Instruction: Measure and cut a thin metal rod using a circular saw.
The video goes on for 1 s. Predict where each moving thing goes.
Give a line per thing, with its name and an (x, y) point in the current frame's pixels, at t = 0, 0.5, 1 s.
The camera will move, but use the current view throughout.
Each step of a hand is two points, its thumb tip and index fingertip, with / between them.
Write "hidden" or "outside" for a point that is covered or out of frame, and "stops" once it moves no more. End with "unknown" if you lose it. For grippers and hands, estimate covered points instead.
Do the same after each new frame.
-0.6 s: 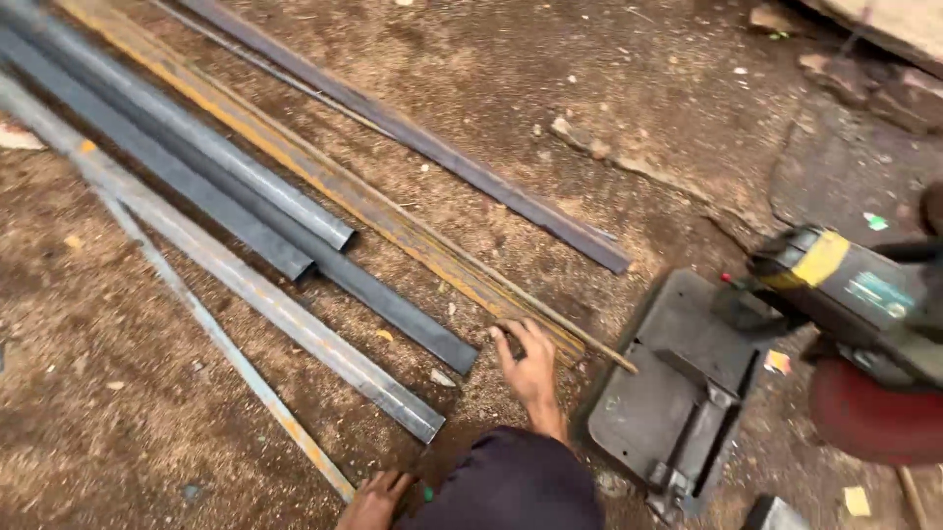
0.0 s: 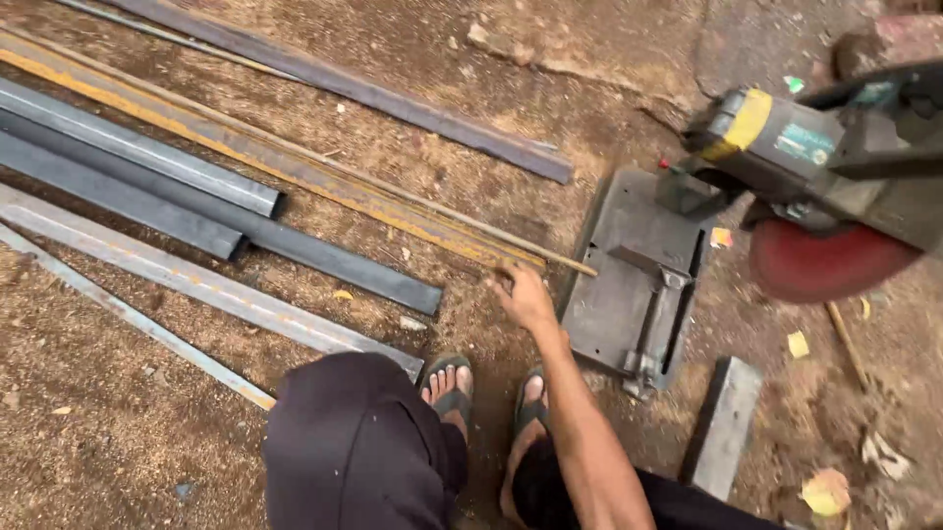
thin rusty metal rod: (302, 152) (359, 175) (330, 167)
small dark tape measure: (504, 281) (540, 251) (459, 145)
left hand: (376, 448)/(369, 420) (362, 261)/(340, 242) (364, 267)/(344, 248)
right hand: (486, 278)/(496, 263) (514, 245)/(533, 243) (441, 148)/(448, 136)

